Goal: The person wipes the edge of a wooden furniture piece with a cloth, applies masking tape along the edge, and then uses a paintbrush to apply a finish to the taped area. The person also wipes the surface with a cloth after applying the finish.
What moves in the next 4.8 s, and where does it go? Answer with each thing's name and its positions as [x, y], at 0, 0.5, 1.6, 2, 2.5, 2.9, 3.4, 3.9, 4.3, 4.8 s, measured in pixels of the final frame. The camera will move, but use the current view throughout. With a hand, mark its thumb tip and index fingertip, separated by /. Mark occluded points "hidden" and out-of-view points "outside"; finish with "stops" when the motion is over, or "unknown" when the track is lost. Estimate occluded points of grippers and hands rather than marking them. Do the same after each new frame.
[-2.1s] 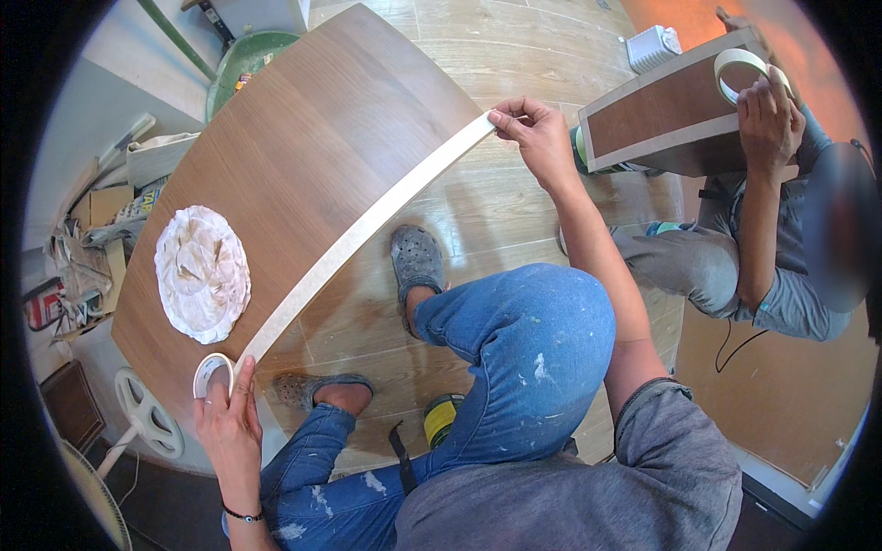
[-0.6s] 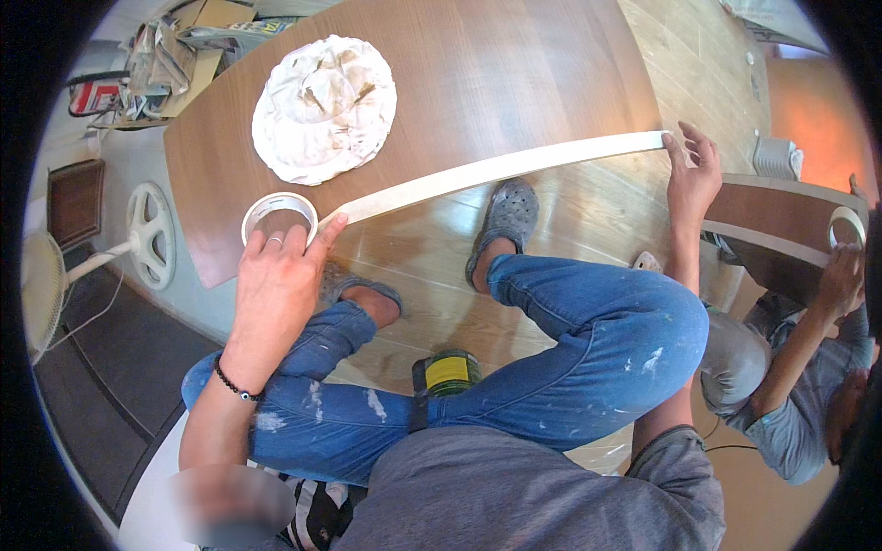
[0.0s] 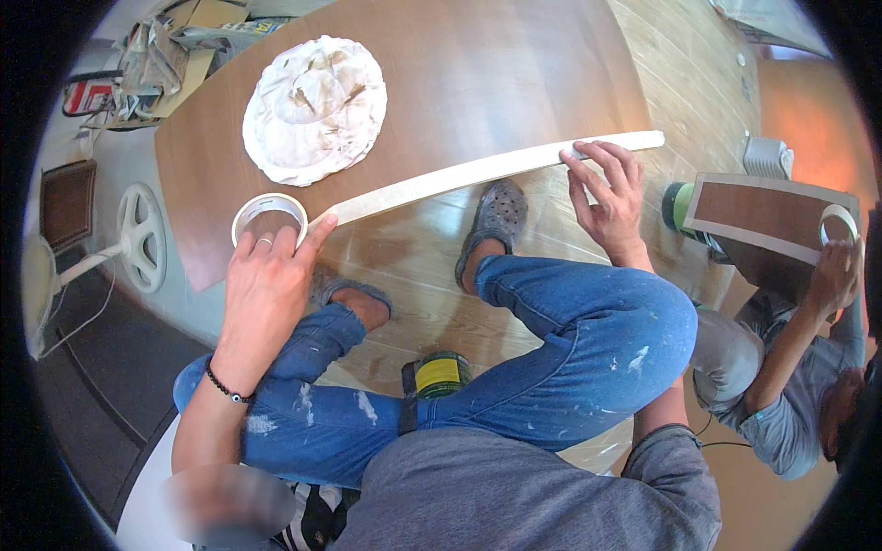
left hand: [303, 261]/[328, 213] [307, 257]/[330, 215] [311, 254]/[331, 221] [315, 241]/[329, 211] [308, 235]/[303, 207] [315, 231]/[304, 216] [323, 220]/[304, 223] stops
right hand: [577, 177]/[563, 155] [550, 187]/[531, 163] [490, 212]/[446, 194] [453, 246]/[431, 195] [431, 234]/[415, 184] [420, 233]/[407, 184] [422, 240]/[404, 187] [420, 238]/[400, 187] [420, 237]/[399, 188] [394, 248]/[369, 205]

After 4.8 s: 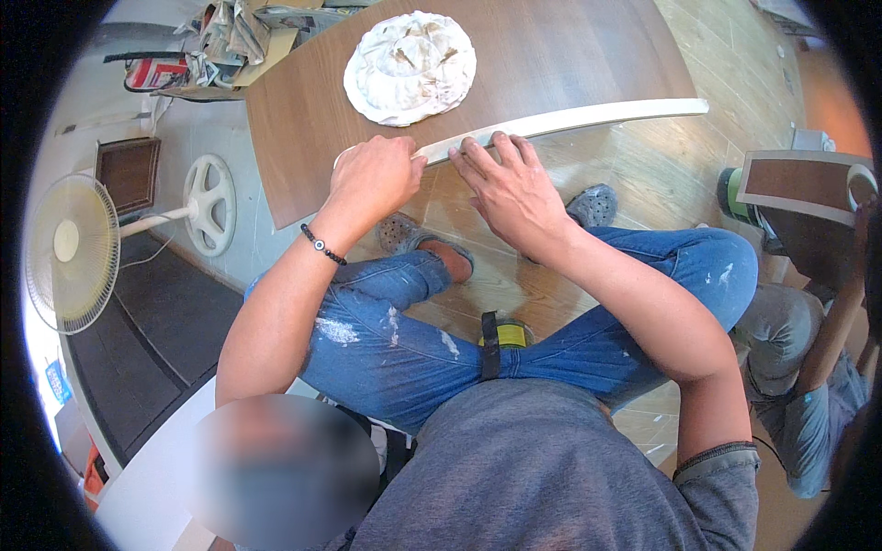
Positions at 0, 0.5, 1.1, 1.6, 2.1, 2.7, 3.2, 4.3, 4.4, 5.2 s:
roll of masking tape: [358, 161] [358, 162] [367, 162] [263, 225] [259, 246] [263, 235] [266, 234] [271, 230] [272, 229] hidden
left hand: [421, 161]/[403, 164] [420, 161]/[404, 164] [423, 174]/[404, 157] [291, 206]/[272, 217] [281, 220]/[263, 220] [277, 217]/[263, 224] [285, 214]/[267, 222] stops
right hand: [482, 188]/[461, 148] [484, 191]/[457, 151] [465, 188]/[439, 153] [478, 180]/[442, 150] [476, 179]/[443, 153] [477, 178]/[445, 150] [479, 177]/[446, 150] [442, 194]/[404, 159] [438, 191]/[397, 158] [404, 205]/[364, 178]

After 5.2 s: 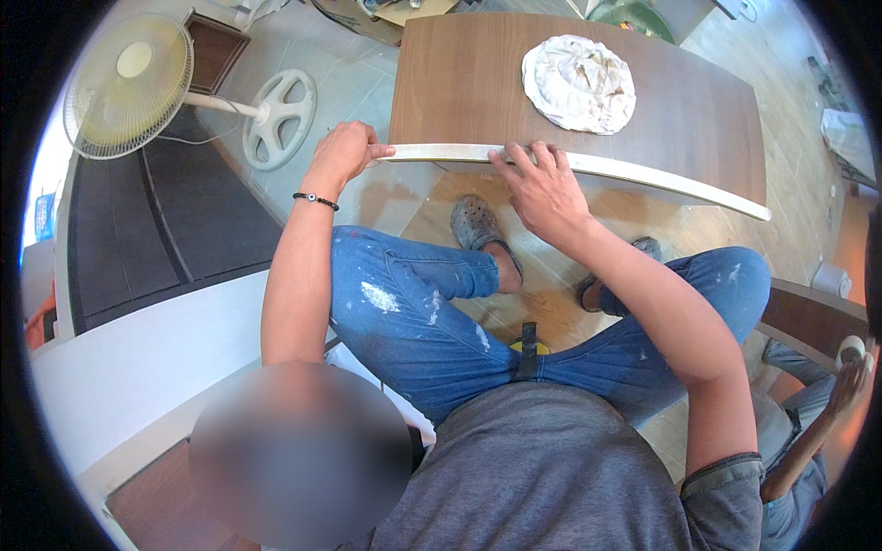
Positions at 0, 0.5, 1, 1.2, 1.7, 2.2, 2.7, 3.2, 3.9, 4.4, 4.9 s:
roll of masking tape: hidden hidden hidden hidden hidden hidden hidden hidden [362, 138] [413, 101] [458, 111]
left hand: [392, 150]/[370, 149] [393, 150]/[370, 150] [391, 150]/[369, 149] [394, 152]/[373, 148] [385, 148]/[373, 140] [385, 149]/[382, 141] [387, 149]/[382, 141] [387, 149]/[383, 141] [367, 133]/[361, 128] [426, 99]/[421, 52] [488, 102]/[492, 69]
right hand: [519, 191]/[498, 152] [472, 180]/[445, 149] [442, 175]/[415, 149] [441, 177]/[412, 151] [437, 177]/[401, 148] [429, 174]/[399, 148] [422, 184]/[398, 146] [428, 178]/[399, 145] [416, 194]/[393, 150] [523, 168]/[522, 131] [596, 186]/[602, 136]

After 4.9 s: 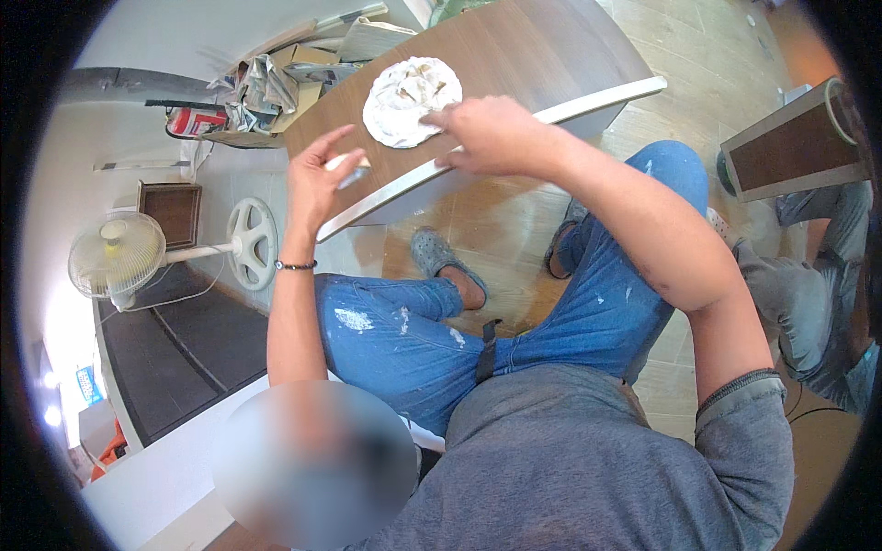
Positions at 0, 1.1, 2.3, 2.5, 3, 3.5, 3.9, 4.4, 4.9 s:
roll of masking tape: [347, 171] [339, 148] stops
long thin paintbrush: hidden hidden hidden hidden hidden [225, 245] [382, 157] [414, 179] [409, 178]
small metal can of finish: hidden hidden [407, 372] [403, 374] [372, 330] [362, 143] [494, 109] [498, 102] [504, 92]
left hand: [356, 154]/[350, 130] [395, 221]/[374, 192] [421, 375]/[399, 365] [411, 376]/[389, 373] [366, 342]/[355, 320] [320, 177]/[359, 96] [529, 178]/[556, 116] [442, 155]/[428, 133] [412, 180]/[399, 162]
right hand: [447, 161]/[433, 125] [549, 178]/[529, 118] [530, 131]/[530, 99] [547, 124]/[549, 96] [494, 148]/[491, 115] [448, 186]/[430, 117] [503, 133]/[493, 91] [513, 117]/[495, 73] [526, 107]/[505, 64]

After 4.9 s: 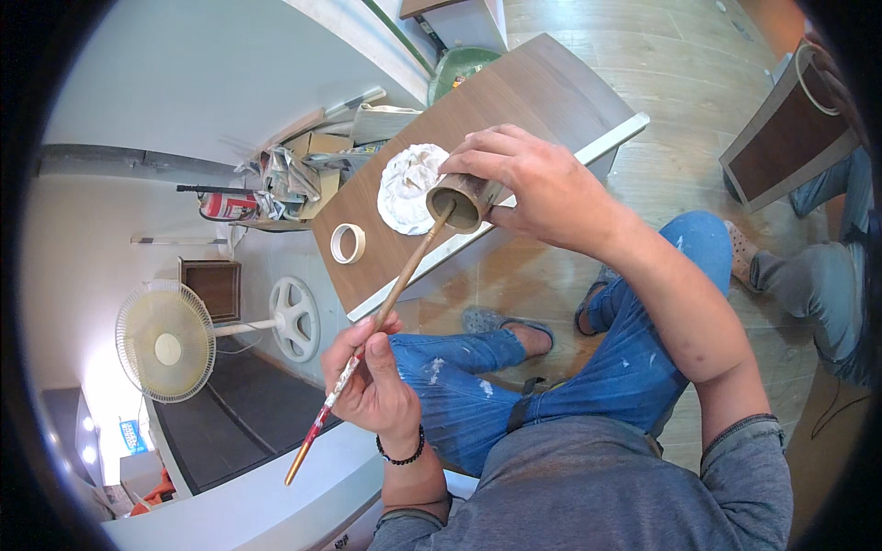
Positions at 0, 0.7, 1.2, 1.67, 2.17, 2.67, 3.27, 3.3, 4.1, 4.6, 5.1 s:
long thin paintbrush: [369, 335] [364, 317] [364, 297] [361, 317] [369, 306] [403, 289] [419, 267] [419, 267] [430, 256] stops
small metal can of finish: [464, 198] [465, 201] [463, 203] [465, 203] [476, 182] hidden hidden hidden hidden hidden hidden
left hand: [371, 338]/[359, 319] [352, 329]/[340, 321] [337, 319]/[343, 306] [347, 330]/[343, 319] [345, 329]/[348, 314] [405, 286]/[401, 280] [431, 257]/[429, 253] [431, 257]/[430, 253] [442, 244]/[442, 239] [447, 241]/[448, 236] [439, 249]/[438, 245]
right hand: [495, 205]/[455, 168] [490, 203]/[457, 170] [488, 214]/[456, 173] [494, 213]/[459, 173] [494, 195]/[474, 151] [512, 123]/[513, 77] [521, 124]/[520, 71] [521, 125]/[521, 72] [516, 122]/[514, 71] [520, 117]/[521, 65] [519, 123]/[517, 71]

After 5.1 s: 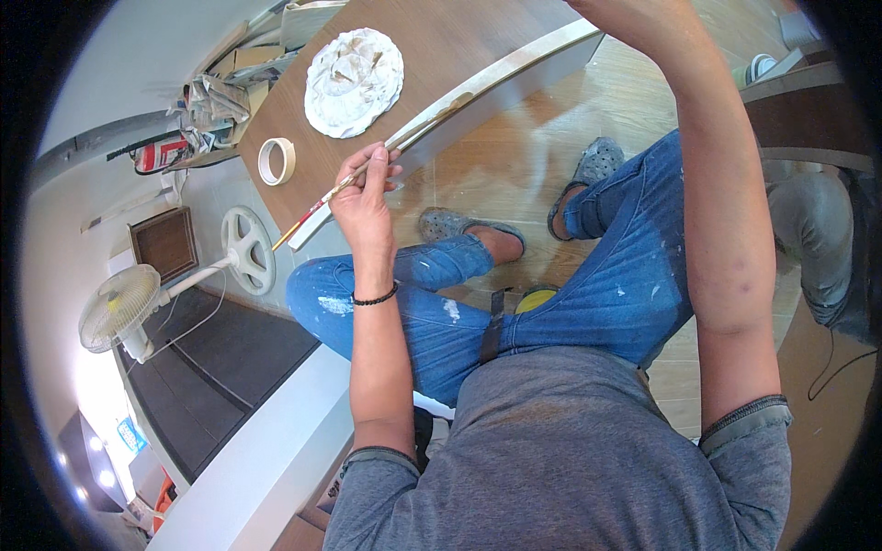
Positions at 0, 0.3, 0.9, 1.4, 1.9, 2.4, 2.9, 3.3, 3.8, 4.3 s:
long thin paintbrush: [368, 164] [359, 172] [347, 179] [378, 151] [382, 142] [363, 157] [352, 175] [314, 223] [377, 257] [383, 252]
left hand: [380, 151]/[380, 146] [369, 161]/[369, 155] [355, 166]/[356, 159] [397, 135]/[397, 130] [406, 123]/[403, 116] [380, 140]/[380, 133] [375, 153]/[377, 146] [328, 205]/[330, 199] [389, 224]/[382, 207] [393, 218]/[390, 203]

